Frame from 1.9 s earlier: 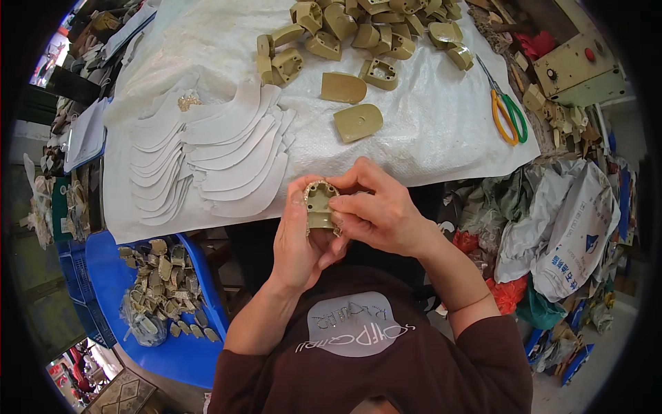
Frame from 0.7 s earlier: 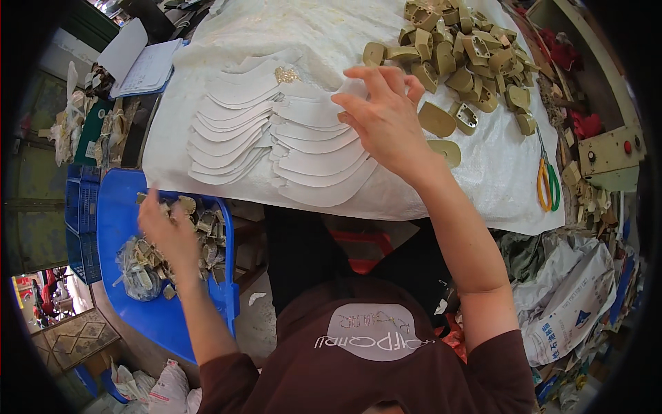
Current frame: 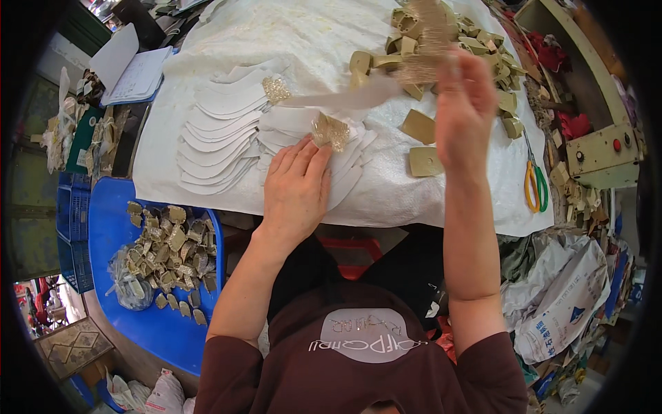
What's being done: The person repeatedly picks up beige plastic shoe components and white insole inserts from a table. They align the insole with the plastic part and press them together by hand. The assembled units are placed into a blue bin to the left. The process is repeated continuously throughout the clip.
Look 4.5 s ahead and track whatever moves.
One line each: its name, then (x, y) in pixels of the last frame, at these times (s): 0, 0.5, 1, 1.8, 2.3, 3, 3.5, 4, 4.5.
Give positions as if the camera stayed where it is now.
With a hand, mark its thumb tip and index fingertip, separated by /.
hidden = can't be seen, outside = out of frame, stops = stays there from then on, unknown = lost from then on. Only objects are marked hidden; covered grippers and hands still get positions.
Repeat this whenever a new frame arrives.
beige plastic shoe heel: (425, 161) (425, 161) (425, 161) (432, 177) (412, 232) (394, 228) (381, 216) (390, 209) (387, 237)
curved white-backed gold glitter strip: (426, 47) (453, 78) (483, 111) (354, 190) (349, 198) (343, 209) (353, 213) (367, 210) (369, 231)
curved white-backed gold glitter strip: (346, 98) (391, 136) (337, 129) (318, 148) stops
left hand: (320, 172)/(327, 148) (363, 170)/(378, 119) (329, 148)/(338, 106) (349, 192)/(366, 172) (352, 204)/(377, 186) (363, 220)/(379, 200) (364, 217)/(369, 204) (373, 221)/(378, 196) (396, 241)/(389, 231)
right hand: (433, 61)/(428, 60) (464, 122)/(460, 112) (486, 146)/(486, 139) (442, 190)/(436, 165) (411, 232)/(437, 216) (393, 229)/(414, 218) (395, 239)/(395, 219) (398, 223)/(399, 208) (395, 246)/(390, 230)

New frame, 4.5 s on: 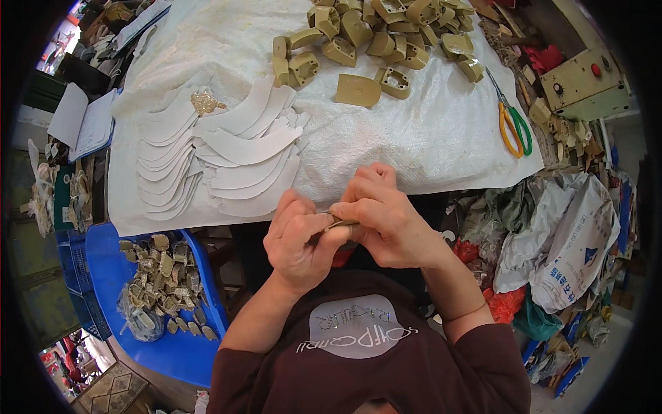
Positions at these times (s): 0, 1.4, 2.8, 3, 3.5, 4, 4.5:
beige plastic shoe heel: (337, 224) (346, 213) (355, 213) (351, 209) (353, 221) (361, 242) (335, 215)
curved white-backed gold glitter strip: (327, 218) (351, 202) (347, 213) (352, 200) (347, 203) (345, 228) (326, 193)
left hand: (349, 225)/(335, 217) (337, 225)/(340, 224) (352, 217)/(341, 214) (348, 221)/(339, 215) (335, 220)/(339, 168) (331, 233)/(346, 177) (315, 203)/(311, 165)
right hand: (352, 229)/(336, 216) (374, 214)/(351, 202) (350, 212)/(363, 202) (376, 214)/(365, 176) (354, 245)/(365, 181) (346, 206)/(340, 216) (349, 222)/(326, 191)

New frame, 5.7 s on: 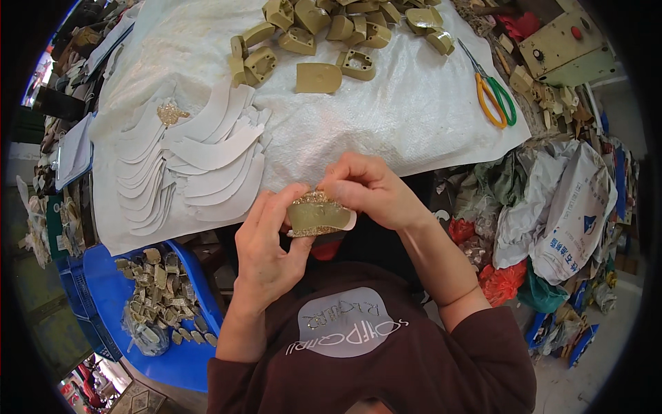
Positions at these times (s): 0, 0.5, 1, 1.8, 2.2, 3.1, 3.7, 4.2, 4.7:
beige plastic shoe heel: (319, 215) (322, 212) (320, 207) (151, 266) hidden hidden hidden hidden hidden
beige plastic shoe heel: (319, 78) (319, 78) (319, 78) (319, 78) (319, 78) (354, 93) (310, 213) (302, 212) (296, 200)
curved white-backed gold glitter strip: (317, 198) (318, 189) (324, 181) (148, 256) hidden hidden hidden hidden hidden
curved white-backed gold glitter strip: (214, 155) (214, 155) (214, 155) (214, 155) (218, 144) (270, 180) (256, 196) (253, 206) (273, 206)
left hand: (312, 229)/(301, 187) (333, 218)/(301, 203) (323, 210)/(310, 179) (163, 264)/(139, 262) (176, 251)/(169, 234) (251, 189)/(271, 154) (266, 206)/(290, 172) (264, 213)/(292, 183) (269, 211)/(274, 193)
right hand: (328, 188)/(324, 194) (336, 176)/(316, 185) (324, 190)/(310, 168) (251, 168)/(236, 150) (260, 146)/(251, 141) (352, 100)/(349, 74) (315, 199)/(322, 193) (308, 209)/(313, 201) (324, 209)/(308, 200)

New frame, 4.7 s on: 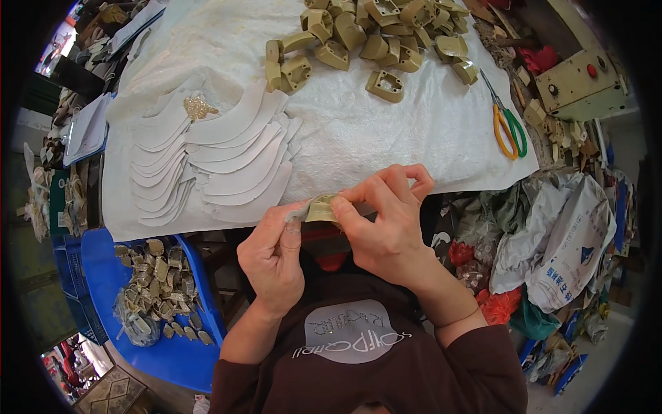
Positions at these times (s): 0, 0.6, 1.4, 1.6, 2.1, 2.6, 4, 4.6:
beige plastic shoe heel: (323, 210) (338, 217) (308, 214) (334, 236) (338, 222) (346, 234) (335, 220) (344, 221)
curved white-backed gold glitter strip: (300, 213) (325, 214) (320, 239) (355, 210) (349, 211) (359, 239) (345, 223) (356, 217)
left hand: (295, 218)/(300, 201) (332, 221)/(320, 209) (310, 228)/(300, 232) (335, 252)/(324, 251) (336, 235)/(338, 232) (345, 241)/(339, 248) (336, 225)/(324, 221) (347, 236)/(341, 235)
right hand: (346, 222)/(335, 212) (339, 235)/(339, 214) (353, 222)/(349, 207) (381, 196)/(356, 196) (372, 222)/(346, 216) (356, 243)/(336, 205) (339, 243)/(343, 212) (356, 235)/(344, 178)

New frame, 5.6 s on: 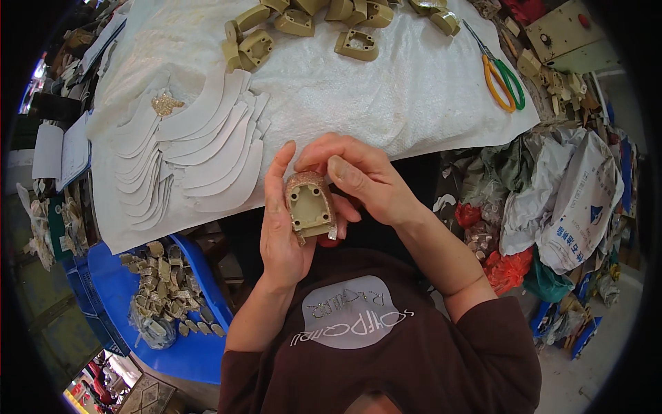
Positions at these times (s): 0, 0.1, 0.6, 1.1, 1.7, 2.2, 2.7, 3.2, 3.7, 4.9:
beige plastic shoe heel: (309, 205) (301, 204) (318, 183) (324, 192) (325, 190) (314, 237) (279, 128) (307, 111) hidden (351, 117)
curved white-backed gold glitter strip: (308, 179) (317, 190) (317, 204) (339, 187) (374, 167) (369, 232) hidden hidden hidden hidden
curved white-backed gold glitter strip: (199, 116) (199, 116) (199, 116) (199, 116) (199, 116) (199, 116) (199, 116) (199, 116) (193, 118) (248, 172)
left hand: (263, 195)/(301, 145) (255, 187)/(296, 147) (323, 210)/(300, 157) (325, 208)/(315, 215) (323, 205)/(303, 192) (321, 242)/(310, 213) (278, 130)/(278, 98) (306, 157)/(322, 118) (233, 164)/(224, 135) (221, 181)/(251, 148)
right hand: (333, 167)/(304, 170) (335, 180)/(316, 168) (337, 200)/(340, 193) (334, 207)/(346, 198) (416, 120)/(398, 120) (455, 182)/(439, 181) (516, 200)/(522, 188) (479, 91)/(481, 79) (222, 89)/(212, 86) (359, 134)/(360, 103)

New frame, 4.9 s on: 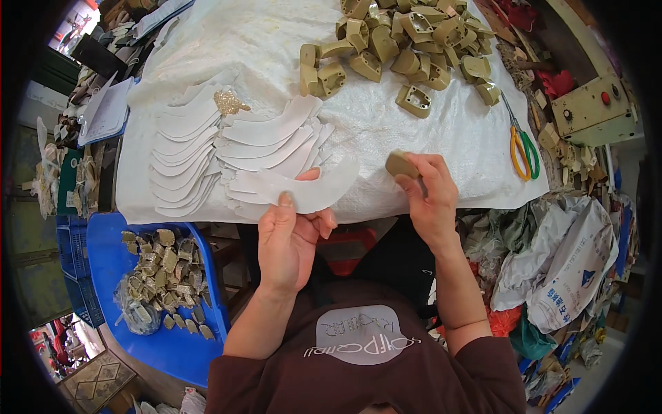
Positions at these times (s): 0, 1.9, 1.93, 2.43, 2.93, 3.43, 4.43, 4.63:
beige plastic shoe heel: (401, 166) (360, 211) (360, 211) (361, 240) (333, 218) (372, 247) (370, 242) (360, 233)
curved white-backed gold glitter strip: (308, 193) (346, 209) (347, 211) (353, 233) (338, 241) (390, 230) (383, 249) (377, 233)
left hand: (283, 194)/(314, 171) (332, 224)/(340, 200) (337, 225)/(344, 204) (362, 239)/(349, 236) (333, 237)/(335, 233) (364, 257)/(366, 256) (368, 250)/(358, 249) (363, 239)/(352, 229)
right hand: (403, 181)/(413, 156) (377, 221)/(370, 207) (376, 222)/(369, 208) (365, 252)/(358, 234) (364, 251)/(373, 226) (413, 225)/(392, 221) (377, 235)/(365, 206) (383, 235)/(373, 208)

